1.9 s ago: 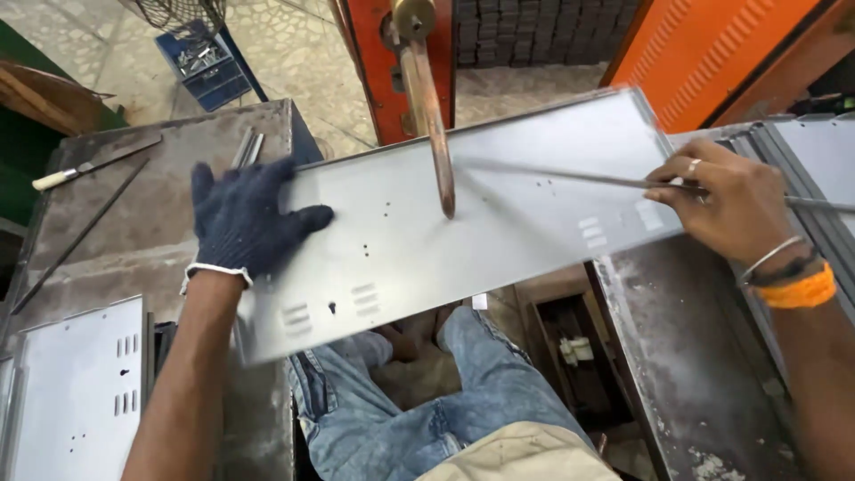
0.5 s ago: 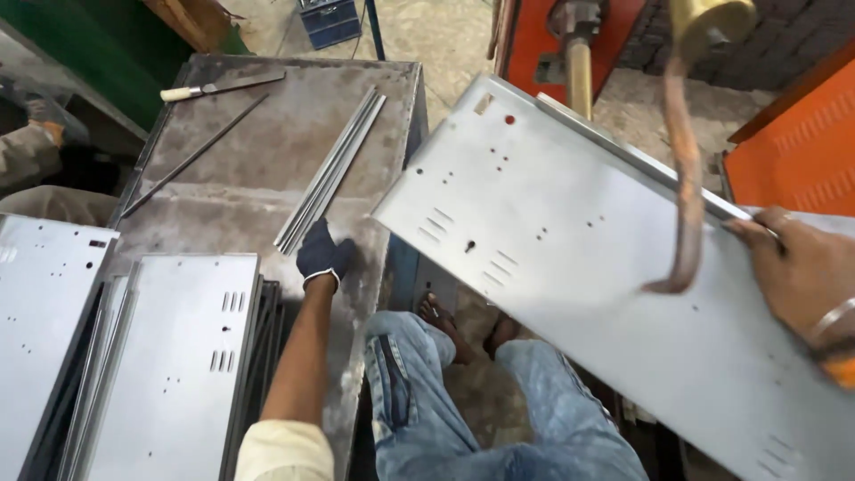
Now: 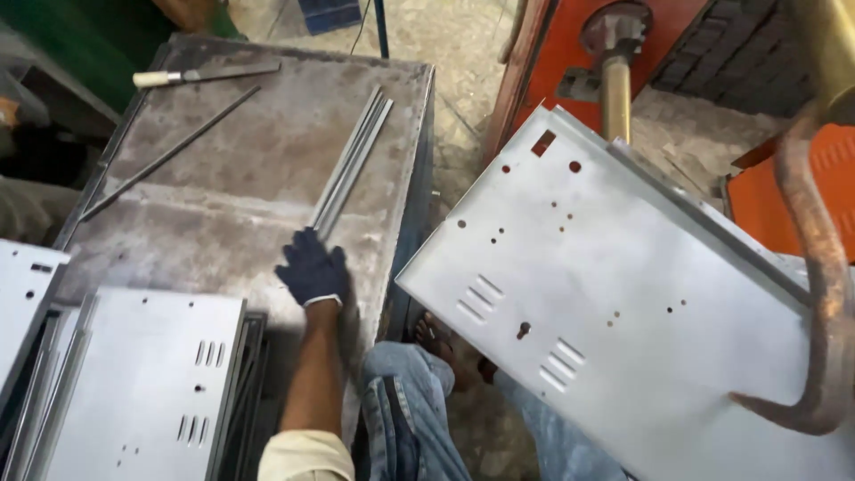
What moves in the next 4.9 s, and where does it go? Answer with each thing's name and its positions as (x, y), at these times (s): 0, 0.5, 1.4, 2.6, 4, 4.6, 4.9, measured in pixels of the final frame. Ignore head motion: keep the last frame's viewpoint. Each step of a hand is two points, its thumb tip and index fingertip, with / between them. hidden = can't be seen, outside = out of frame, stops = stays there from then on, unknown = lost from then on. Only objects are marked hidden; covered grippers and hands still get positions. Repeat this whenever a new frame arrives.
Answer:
grey sheet-metal panel with vents: hidden hidden (644, 332) (664, 345) (683, 352) (670, 345) (661, 336)
long flat steel bar: hidden hidden (708, 231) (736, 251) (736, 260) (717, 249) (719, 249)
thin grey metal channel strip: hidden (361, 200) (323, 247) (219, 233) (500, 226) (677, 254) (699, 258)
left hand: (342, 252)/(307, 231) (364, 295)/(342, 272) (314, 360)/(330, 359) (297, 451)/(316, 379) (446, 193)/(435, 191) (577, 207)/(574, 217) (615, 226)/(618, 223)

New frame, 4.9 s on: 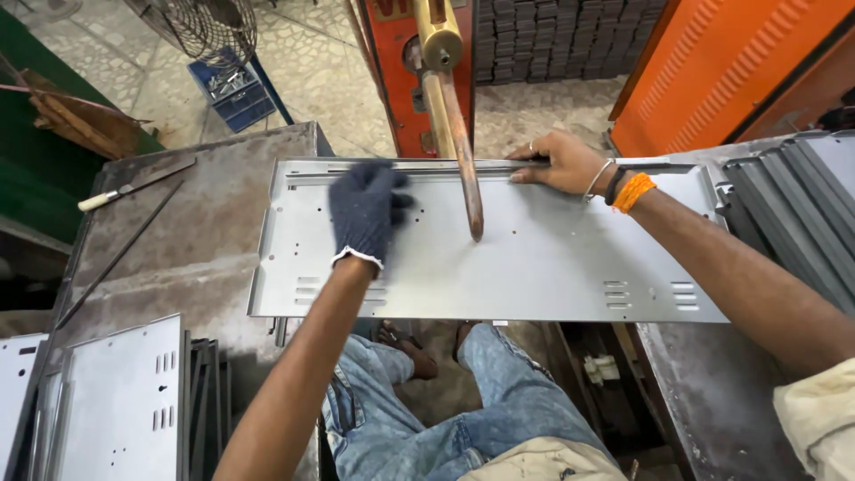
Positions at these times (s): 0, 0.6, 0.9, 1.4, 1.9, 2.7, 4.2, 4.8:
grey sheet-metal panel with vents: (488, 240) (497, 249) (500, 249) (504, 249) (505, 246) (504, 247) (503, 295) (515, 326)
long flat steel bar: (494, 166) (500, 165) (505, 164) (501, 166) (504, 169) (494, 169) (499, 202) (509, 236)
thin grey metal channel strip: (468, 174) (494, 173) (493, 172) (491, 174) (488, 176) (479, 176) (499, 208) (509, 241)
left hand: (387, 170)/(394, 168) (319, 188)/(311, 183) (345, 202)/(308, 206) (323, 200)/(320, 197) (299, 173)/(310, 179) (271, 173)/(293, 162) (327, 246)/(327, 237) (334, 273)/(330, 268)
right hand: (514, 181)/(508, 160) (518, 174)/(512, 161) (509, 174)/(508, 159) (515, 171)/(501, 157) (507, 175)/(498, 161) (508, 173)/(494, 166) (530, 195)/(546, 194) (542, 226)/(559, 224)

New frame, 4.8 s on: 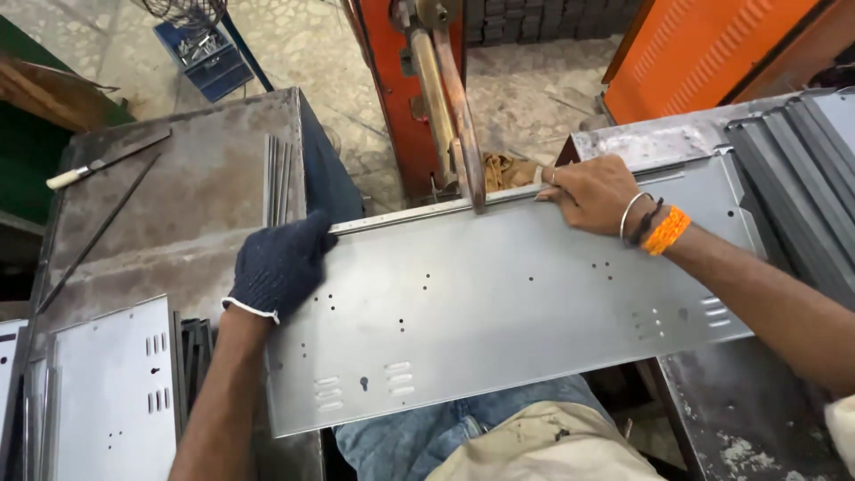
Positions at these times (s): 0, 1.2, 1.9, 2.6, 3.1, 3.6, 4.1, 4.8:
grey sheet-metal panel with vents: (514, 287) (625, 258) (676, 281) (475, 284) (419, 291) (420, 298) (403, 293) (321, 327)
long flat steel bar: (508, 195) (615, 167) (657, 185) (462, 191) (424, 192) (413, 201) (399, 196) (324, 231)
thin grey metal channel strip: (508, 200) (614, 173) (657, 190) (462, 198) (423, 199) (413, 208) (399, 202) (324, 237)
left hand: (327, 238)/(322, 233) (425, 200)/(412, 198) (456, 196)/(459, 184) (245, 215)/(249, 208) (442, 198)/(433, 190) (430, 208)/(418, 209) (422, 203)/(406, 201) (346, 236)/(327, 237)
right hand: (541, 185)/(559, 183) (635, 169)/(655, 153) (683, 177)/(712, 163) (557, 179)/(568, 169) (519, 186)/(532, 179) (534, 180)/(535, 168) (520, 183)/(525, 175) (518, 190)/(501, 177)

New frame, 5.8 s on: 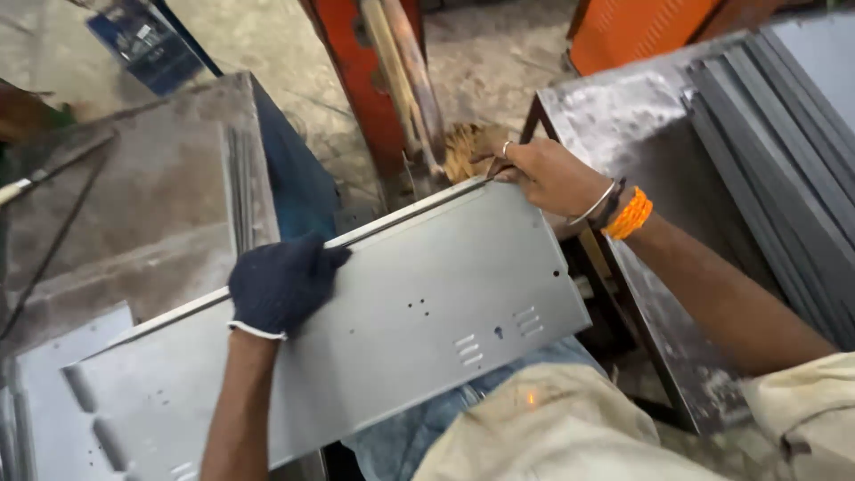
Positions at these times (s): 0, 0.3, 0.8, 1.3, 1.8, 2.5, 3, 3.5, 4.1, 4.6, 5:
grey sheet-metal panel with vents: (334, 341) (395, 335) (409, 334) (407, 356) (246, 469) outside stops
grey sheet-metal panel with vents: (822, 73) (822, 73) (822, 73) (822, 73) (822, 73) (822, 73) (822, 73) (822, 73) outside outside (679, 229)
long flat steel bar: (314, 254) (366, 270) (389, 270) (541, 250) (431, 258) (285, 350) (394, 310) (647, 293) outside (730, 151) (708, 151)
thin grey metal channel strip: (314, 261) (366, 276) (389, 275) hidden hidden hidden hidden hidden hidden hidden hidden
left hand: (344, 257)/(318, 261) (406, 261)/(381, 263) (416, 282)/(398, 262) (397, 296)/(385, 276) (227, 351)/(225, 361) (80, 429)/(38, 436) (191, 339)/(181, 325) (535, 292)/(540, 273) (620, 305)/(629, 305) (695, 251)/(681, 225) (521, 243)/(508, 206)
right hand: (511, 177)/(487, 157) (499, 245)/(491, 211) (488, 252)/(483, 223) (558, 253)/(564, 244) (506, 303)/(504, 303) (336, 350)/(335, 337) (440, 324)/(438, 313) (603, 280)/(610, 259) outside (706, 181)/(696, 180) (698, 167)/(674, 164)

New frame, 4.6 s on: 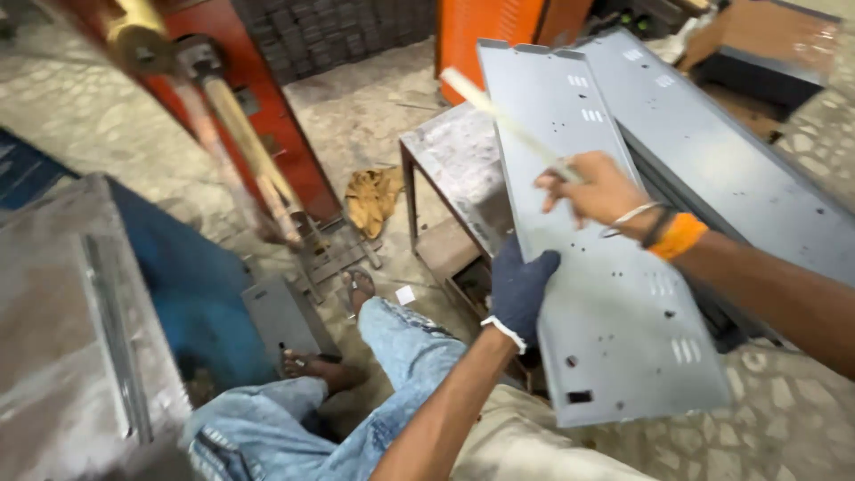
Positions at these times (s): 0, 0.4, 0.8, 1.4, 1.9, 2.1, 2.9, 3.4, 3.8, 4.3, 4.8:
grey sheet-metal panel with vents: (594, 234) (409, 253) (366, 274) (279, 269) (299, 264) (292, 263) (315, 258) (306, 266) (303, 273) (317, 268) (309, 266)
long flat steel bar: (561, 167) (548, 170) (499, 187) (498, 171) (380, 170) (331, 187) (307, 162) (337, 162) (339, 170) (343, 165) (315, 164)
thin grey metal channel strip: hidden hidden hidden hidden hidden hidden hidden hidden hidden (135, 333) (109, 350)
left hand: (559, 255)/(548, 235) (398, 285)/(388, 253) (349, 312)/(334, 277) (209, 311)/(201, 284) (182, 316)/(129, 246) (185, 315)/(132, 242) (142, 266)/(150, 256) (41, 347)/(54, 347) (160, 427)/(150, 434) (164, 410)/(156, 424) (151, 423)/(164, 415)
right hand: (550, 194)/(546, 195) (542, 185)/(530, 185) (463, 220)/(463, 205) (490, 178)/(506, 155) (355, 190)/(346, 177) (316, 206)/(313, 194) (319, 155)/(339, 146) (356, 168)/(362, 154) (367, 176)/(376, 165) (372, 170)/(382, 160) (338, 160)/(343, 151)

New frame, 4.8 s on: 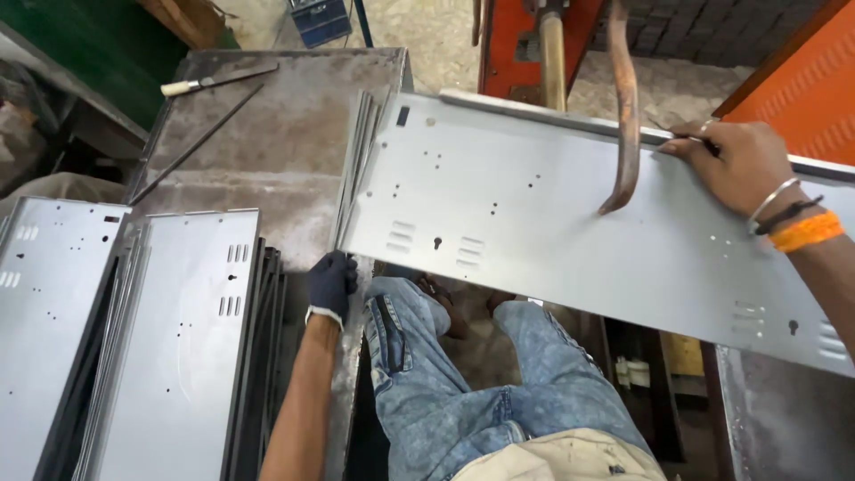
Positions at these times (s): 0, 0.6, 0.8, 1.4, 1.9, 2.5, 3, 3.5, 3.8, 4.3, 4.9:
thin grey metal channel strip: (351, 180) (336, 154) (452, 198) (380, 211) (390, 203) (420, 204) (384, 198) (317, 189) (253, 179) (446, 157) (523, 151)
left hand: (345, 254)/(354, 255) (265, 271)/(272, 252) (229, 275)/(245, 253) (195, 267)/(194, 245) (210, 261)/(190, 229) (253, 225)/(261, 208) (288, 202)/(301, 199) unknown
right hand: (681, 144)/(686, 137) (674, 145)/(671, 135) (672, 143)/(670, 134) (672, 142)/(665, 137) (669, 140)/(664, 133) (663, 140)/(662, 132) (663, 140)/(668, 129) (671, 140)/(670, 130) (672, 139)/(675, 127) (669, 141)/(675, 129) (678, 151)/(677, 133)

